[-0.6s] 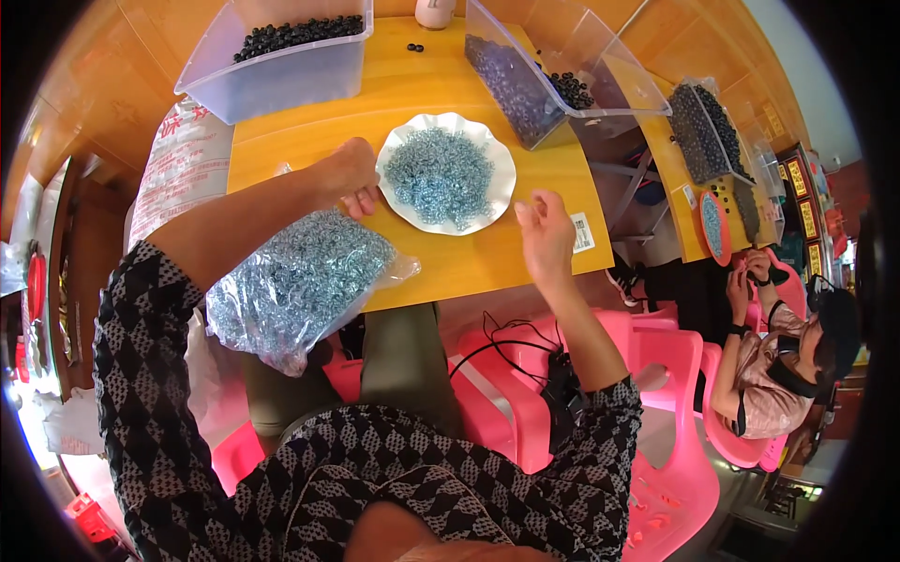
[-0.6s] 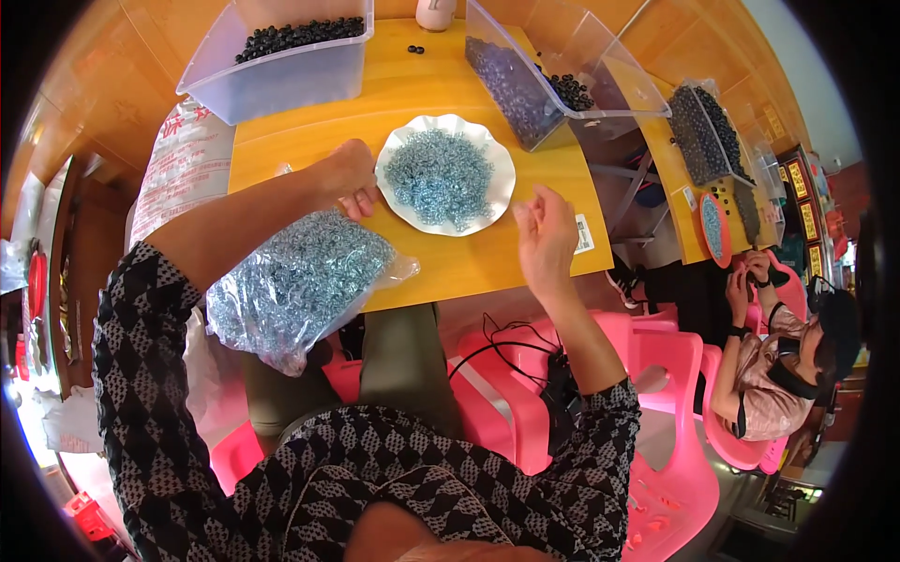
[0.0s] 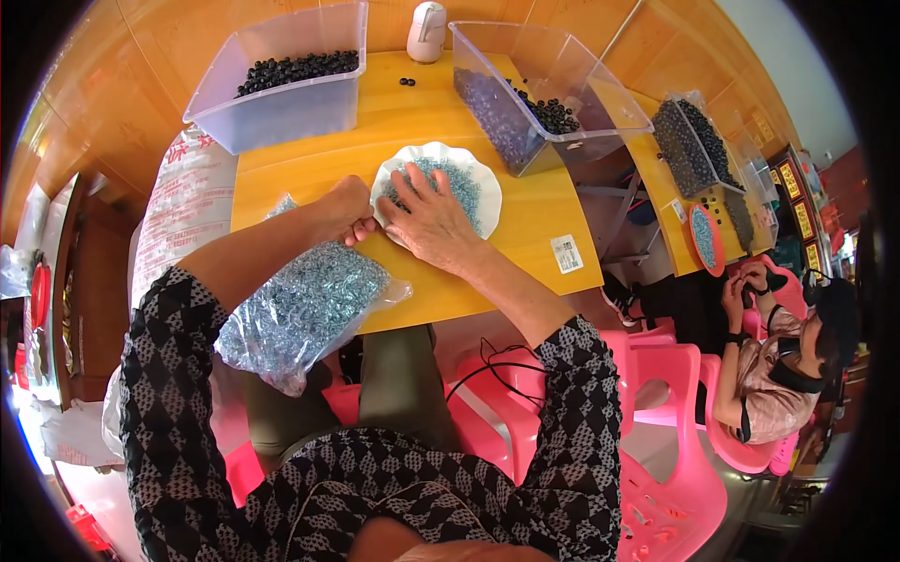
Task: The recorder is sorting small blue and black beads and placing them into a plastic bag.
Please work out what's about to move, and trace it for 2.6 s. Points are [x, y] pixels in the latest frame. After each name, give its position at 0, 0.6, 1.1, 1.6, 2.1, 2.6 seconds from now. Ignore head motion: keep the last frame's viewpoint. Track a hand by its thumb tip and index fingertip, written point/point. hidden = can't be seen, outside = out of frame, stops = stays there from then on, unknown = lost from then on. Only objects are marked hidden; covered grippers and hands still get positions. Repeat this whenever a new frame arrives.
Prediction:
clear plastic bin of black beads: [537, 101] [537, 101] [530, 83] [546, 94] [589, 106] [502, 123]
left hand: [368, 211]/[372, 216] [367, 214]/[362, 225] [270, 310]/[234, 239] [256, 338]/[224, 287] [249, 329]/[242, 307] [233, 327]/[222, 313]
right hand: [393, 226]/[388, 202] [549, 161]/[561, 150] [575, 100]/[563, 127] [596, 131]/[591, 140] [670, 170]/[665, 178] [655, 200]/[656, 198]

